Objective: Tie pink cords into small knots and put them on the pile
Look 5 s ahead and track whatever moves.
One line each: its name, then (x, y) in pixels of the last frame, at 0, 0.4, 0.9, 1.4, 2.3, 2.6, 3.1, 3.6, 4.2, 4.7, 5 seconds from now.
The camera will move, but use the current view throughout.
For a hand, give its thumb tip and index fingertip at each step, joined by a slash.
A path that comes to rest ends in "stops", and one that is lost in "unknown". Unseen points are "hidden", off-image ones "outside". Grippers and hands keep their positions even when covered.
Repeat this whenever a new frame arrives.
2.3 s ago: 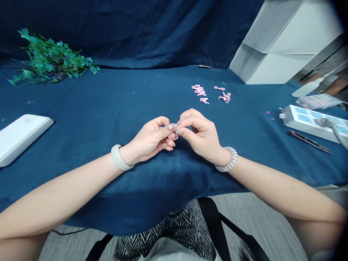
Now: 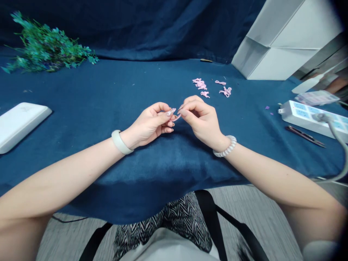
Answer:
pink cord: (176, 118) (178, 122) (178, 126) (178, 126) (176, 128) (176, 129) (176, 129) (178, 126) (176, 123) (173, 123) (173, 122)
left hand: (177, 113)/(169, 113) (181, 120)/(173, 120) (183, 126)/(181, 124) (182, 126)/(174, 126) (177, 123)/(173, 123) (178, 125)/(173, 126) (179, 126)/(174, 125) (180, 123)/(174, 123) (180, 120)/(172, 121) (177, 119)/(172, 122) (175, 118)/(172, 120)
right hand: (179, 112)/(180, 117) (177, 114)/(179, 119) (173, 120)/(176, 123) (172, 120)/(175, 98) (178, 132)/(177, 125) (175, 132)/(176, 127) (177, 130)/(181, 132) (177, 124)/(185, 128) (180, 122)/(182, 128) (175, 124)/(183, 134) (175, 123)/(181, 132)

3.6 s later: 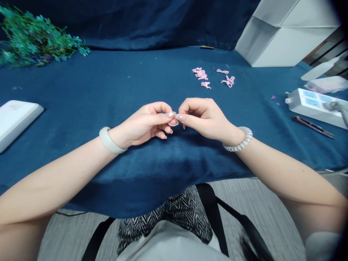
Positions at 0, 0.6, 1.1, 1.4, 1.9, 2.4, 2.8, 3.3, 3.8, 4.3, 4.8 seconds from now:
pink cord: (176, 120) (173, 118) (171, 117) (170, 116) (169, 114) (169, 116) (170, 117) (171, 122) (171, 127) (171, 131) (171, 134)
left hand: (177, 117)/(171, 117) (177, 114)/(169, 115) (175, 113)/(169, 116) (173, 112)/(169, 114) (173, 109)/(169, 110) (177, 110)/(168, 110) (176, 111)/(170, 112) (177, 115)/(173, 118) (176, 116)/(172, 117) (179, 126)/(170, 114) (170, 97)/(174, 115)
right hand: (174, 119)/(183, 123) (177, 116)/(180, 123) (172, 118)/(182, 129) (173, 117)/(180, 127) (168, 119)/(172, 117) (165, 116)/(171, 118) (170, 116)/(171, 120) (173, 119)/(168, 122) (173, 119)/(170, 119) (175, 131)/(176, 132) (174, 135)/(178, 140)

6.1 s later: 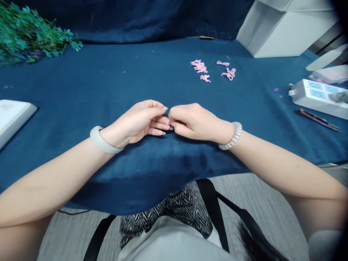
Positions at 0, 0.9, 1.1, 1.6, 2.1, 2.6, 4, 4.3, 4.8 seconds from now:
pink cord: (169, 123) (172, 106) (172, 105) (171, 106) (171, 106) (172, 105) (169, 109) (169, 109) (170, 112)
left hand: (169, 110)/(165, 110) (175, 111)/(170, 114) (171, 104)/(170, 111) (174, 111)/(171, 109) (173, 104)/(170, 109) (174, 108)/(170, 110) (170, 111)/(171, 113) (170, 113)/(171, 114) (173, 116)/(172, 117)
right hand: (172, 122)/(179, 127) (173, 107)/(181, 113) (173, 105)/(182, 112) (171, 106)/(181, 113) (172, 105)/(181, 112) (172, 103)/(182, 112) (167, 115)/(179, 115) (175, 108)/(180, 107) (179, 111)/(174, 110)

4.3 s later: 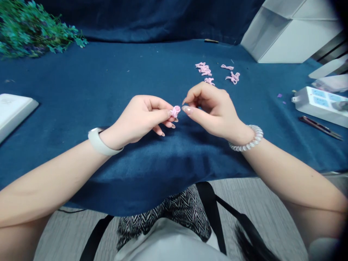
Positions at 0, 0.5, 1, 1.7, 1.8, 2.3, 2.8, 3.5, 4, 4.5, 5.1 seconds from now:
pink cord: (175, 111) (176, 113) (177, 115) (177, 112) (177, 111) (178, 112) (179, 114) (180, 118) (180, 112) (180, 110) (180, 120)
left hand: (176, 114)/(176, 116) (178, 117)/(178, 119) (179, 118)/(178, 120) (176, 115)/(177, 117) (175, 115)/(176, 117) (178, 115)/(177, 118) (178, 116)/(177, 119) (177, 122)/(177, 122) (179, 115)/(177, 118) (174, 116)/(175, 114) (179, 126)/(177, 119)
right hand: (182, 110)/(186, 109) (185, 113)/(180, 112) (184, 117)/(176, 117) (184, 112)/(179, 116) (186, 112)/(181, 114) (184, 115)/(188, 115) (183, 119)/(187, 118) (184, 116)/(185, 121) (183, 115)/(189, 119) (186, 111)/(188, 116) (192, 115)/(184, 122)

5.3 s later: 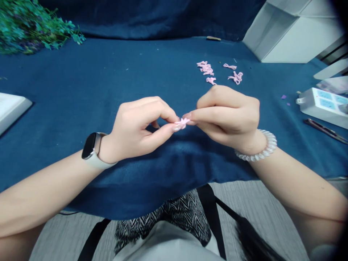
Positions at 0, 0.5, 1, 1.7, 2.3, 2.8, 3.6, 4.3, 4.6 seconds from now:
pink cord: (182, 123) (179, 118) (179, 113) (185, 115) (179, 113) (177, 111) (178, 116) (180, 124) (183, 118)
left hand: (180, 127)/(177, 127) (175, 118)/(169, 124) (176, 114)/(168, 119) (181, 114)/(174, 123) (182, 111)/(172, 121) (180, 115)/(178, 114) (180, 116)/(175, 122) (182, 121)/(176, 128) (175, 110)/(180, 118)
right hand: (193, 119)/(185, 125) (190, 121)/(189, 123) (188, 124)/(186, 118) (180, 120)/(176, 119) (178, 118)/(174, 116) (176, 121)/(176, 95) (178, 115)/(171, 109) (177, 116)/(178, 120) (182, 109)/(181, 113)

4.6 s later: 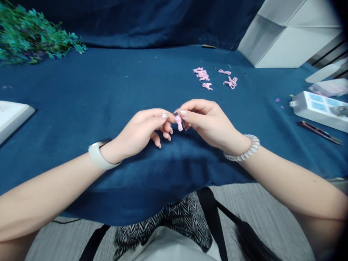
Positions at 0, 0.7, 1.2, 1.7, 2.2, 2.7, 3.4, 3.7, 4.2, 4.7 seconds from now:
left hand: (171, 116)/(177, 123) (172, 122)/(174, 127) (175, 124)/(176, 128) (174, 125)/(174, 127) (172, 125)/(171, 129) (173, 127)/(173, 131) (174, 127)/(174, 129) (175, 128)/(174, 132) (176, 127)/(174, 132) (174, 125)/(174, 127)
right hand: (178, 115)/(178, 118) (176, 118)/(173, 117) (176, 114)/(174, 116) (175, 116)/(173, 116) (178, 125)/(169, 119) (179, 126)/(170, 128) (178, 124)/(175, 118) (178, 125)/(173, 129) (181, 125)/(171, 128) (180, 121)/(175, 119)

